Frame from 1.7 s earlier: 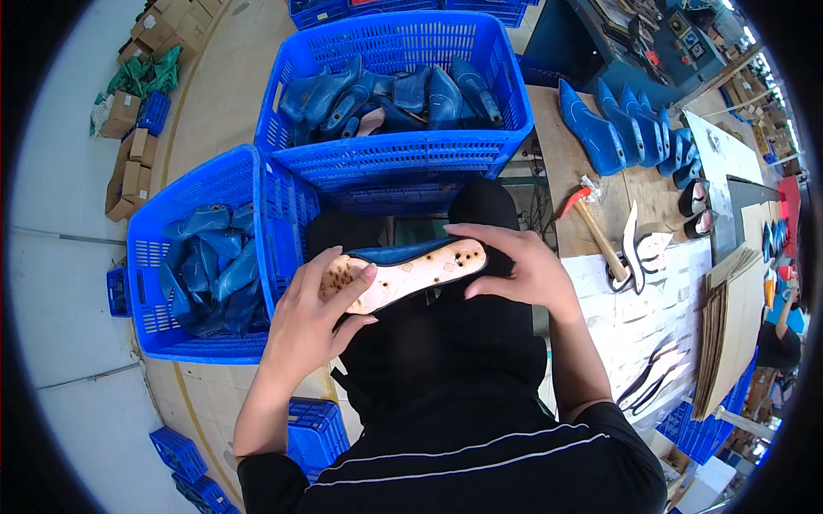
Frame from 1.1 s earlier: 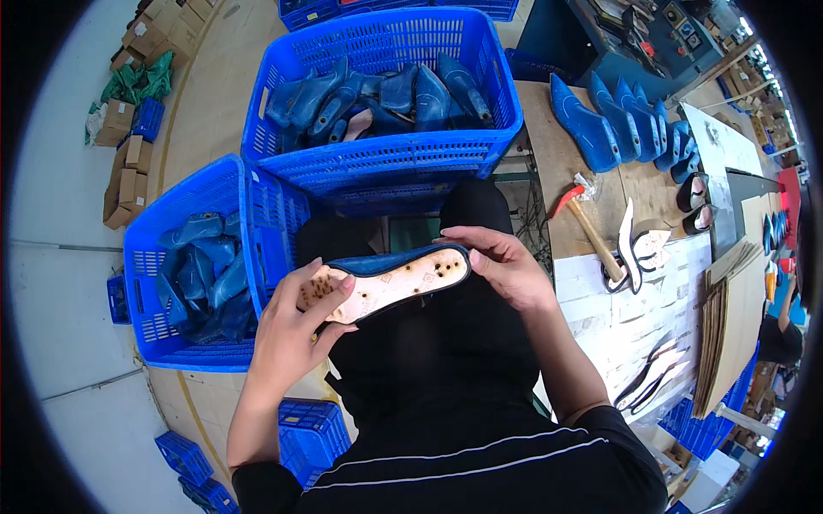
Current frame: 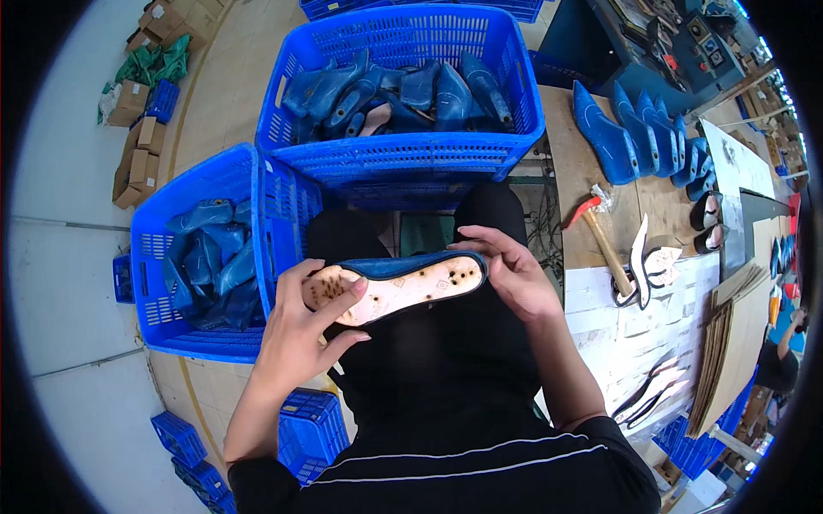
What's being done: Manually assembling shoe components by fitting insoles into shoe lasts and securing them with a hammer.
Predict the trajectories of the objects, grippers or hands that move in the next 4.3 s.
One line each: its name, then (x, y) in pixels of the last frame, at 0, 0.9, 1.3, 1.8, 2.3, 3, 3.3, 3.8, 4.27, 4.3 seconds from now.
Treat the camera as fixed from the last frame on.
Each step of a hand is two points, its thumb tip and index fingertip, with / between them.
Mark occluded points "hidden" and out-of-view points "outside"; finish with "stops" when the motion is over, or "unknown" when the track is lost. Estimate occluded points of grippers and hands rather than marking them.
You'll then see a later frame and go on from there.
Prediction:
pale pink insole with black edge: (396, 292) (399, 301) (411, 301) (418, 293) (420, 292) (419, 292) (417, 294) stops
red-headed hammer with wooden handle: (601, 238) (601, 238) (601, 238) (601, 238) (593, 221) (541, 313) (591, 339) (557, 282) (570, 272) (574, 281)
left hand: (359, 335)/(365, 288) (332, 333)/(371, 297) (390, 353)/(380, 302) (399, 328)/(414, 295) (387, 311)/(418, 289) (383, 309)/(423, 286) (382, 303)/(423, 286) (387, 307)/(427, 289) (378, 305)/(420, 284) (379, 307)/(421, 286)
right hand: (487, 256)/(463, 230) (464, 305)/(448, 252) (469, 305)/(445, 251) (482, 264)/(457, 233) (592, 232)/(611, 216) (545, 329)/(542, 310) (556, 337)/(567, 334) (542, 302)/(548, 288) (537, 296)/(550, 273) (532, 304)/(550, 269)

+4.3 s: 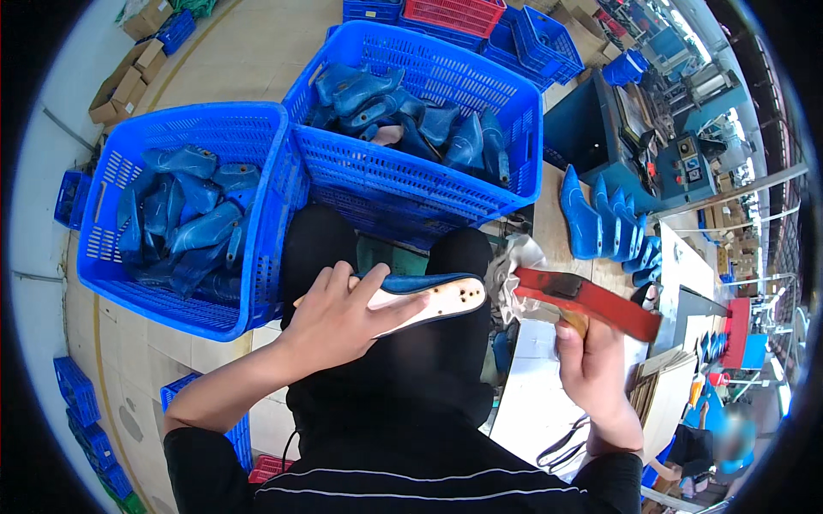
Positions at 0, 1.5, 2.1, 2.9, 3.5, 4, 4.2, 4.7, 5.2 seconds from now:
blue plastic shoe last: (409, 283) (368, 288) (429, 156) hidden hidden hidden hidden hidden hidden
red-headed hammer with wooden handle: (572, 315) (561, 296) stops
blue plastic shoe last: hidden hidden hidden hidden (187, 186) (377, 270) (379, 253) (369, 271) (378, 252)
pale pink insole with black edge: (589, 324) (589, 324) (589, 324) (589, 324) (589, 324) (589, 324) (589, 324) (612, 346) (616, 341)
left hand: (373, 309)/(429, 298) (316, 248)/(337, 188) (324, 248)/(313, 207) (259, 237)/(250, 231) (165, 204)/(181, 178) (415, 299)/(412, 267) (423, 288)/(420, 259) (390, 299)/(390, 268) (415, 286)/(409, 253)
right hand: (551, 323)/(558, 302) (463, 301)/(413, 350) (446, 230)/(456, 162) (504, 234)/(499, 226) (547, 284)/(539, 275) (570, 326)/(593, 317) (571, 338)/(593, 332) (592, 354)/(599, 351) (603, 343)/(603, 339)

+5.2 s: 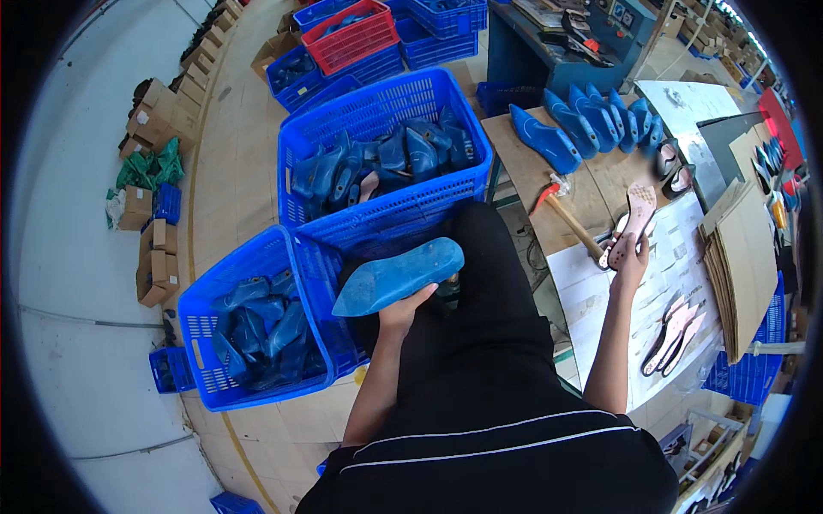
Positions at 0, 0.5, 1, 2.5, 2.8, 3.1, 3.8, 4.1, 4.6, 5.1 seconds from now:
blue plastic shoe last: (399, 278) (410, 285) (389, 289) (389, 289) (389, 289) (389, 289) (408, 303) stops
pale pink insole with black edge: (634, 225) (476, 213) (366, 330) (389, 315) (389, 314) (384, 316) (375, 290) (375, 291) (383, 288) (388, 282)
left hand: (432, 285)/(416, 266) (426, 299)/(418, 282) (381, 324)/(359, 329) (358, 343)/(383, 362) (367, 352)/(392, 364) (359, 353)/(395, 367) (358, 309)/(354, 294) (360, 311)/(357, 298) (357, 315)/(353, 300) (361, 324)/(389, 293)
right hand: (632, 232)/(633, 227) (511, 238)/(503, 223) (417, 322)/(416, 302) (441, 261)/(459, 281) (439, 262)/(458, 281) (434, 260)/(455, 279) (402, 254)/(421, 257) (424, 266)/(429, 244) (459, 287)/(443, 250) (458, 285)/(442, 252)

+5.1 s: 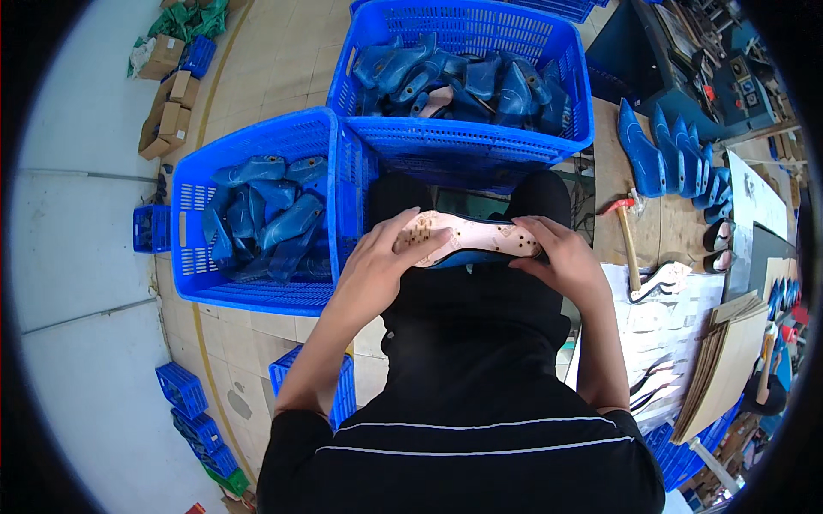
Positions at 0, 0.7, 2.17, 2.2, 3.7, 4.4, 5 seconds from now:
red-headed hammer with wooden handle: (626, 234) (626, 234) (626, 234) (626, 234) (626, 234) (630, 223) (584, 284)
left hand: (394, 259)/(443, 239) (413, 272)/(440, 242) (390, 267)/(439, 246) (388, 267)/(438, 246) (448, 278)/(460, 244) (437, 256)/(472, 240) (433, 251)/(473, 235)
right hand: (519, 261)/(520, 219) (517, 269)/(519, 224) (525, 245)/(511, 220) (519, 244)/(509, 219) (541, 237)/(513, 209) (625, 226)/(629, 224) (575, 294)/(580, 278)

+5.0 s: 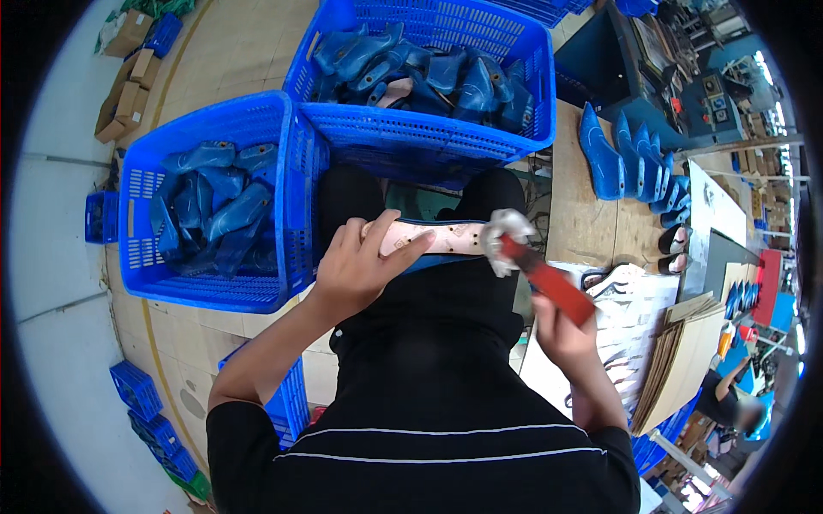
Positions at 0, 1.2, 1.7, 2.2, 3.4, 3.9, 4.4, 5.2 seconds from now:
red-headed hammer with wooden handle: (544, 285) (532, 257) (536, 221) (524, 260) (583, 231) (584, 245) stops
blue plastic shoe last: (430, 261) (430, 259) (430, 258) (425, 257) (420, 251) (431, 260) (380, 228) (398, 57)
left hand: (385, 246)/(428, 230) (383, 249)/(430, 234) (379, 252)/(430, 236) (381, 251)/(427, 232) (352, 253)/(352, 224) (354, 260)/(354, 241) (322, 185)/(348, 145) (268, 201)/(265, 192)
right hand: (534, 295)/(539, 279) (526, 272)/(533, 262) (532, 238)/(536, 236) (515, 274)/(529, 258) (577, 237)/(584, 229) (490, 239)/(489, 213) (462, 246)/(415, 288) (394, 48)/(396, 39)

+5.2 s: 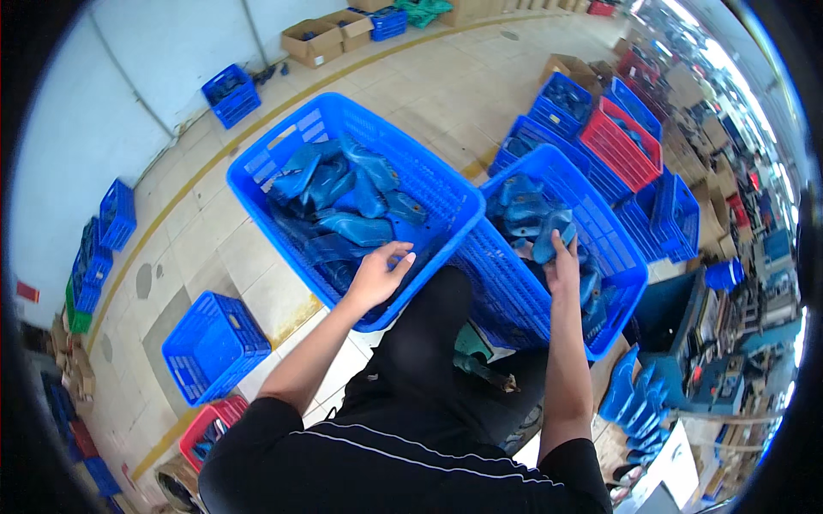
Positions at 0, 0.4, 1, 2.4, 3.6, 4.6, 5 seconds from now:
blue plastic shoe last: hidden hidden hidden (478, 301) (478, 368) stops
pale pink insole with black edge: hidden hidden hidden outside (473, 398) (466, 417) (474, 406)
left hand: (412, 256)/(410, 246) (348, 242)/(353, 214) (354, 242)/(362, 218) (479, 326)/(484, 290) (474, 396)/(469, 378) (454, 402)/(441, 407) (448, 393)/(446, 405)
right hand: (558, 230)/(561, 222) (549, 311)/(539, 304) (569, 403)/(560, 394) outside (469, 414)/(493, 399) (476, 414)/(500, 417) (489, 400)/(506, 410)

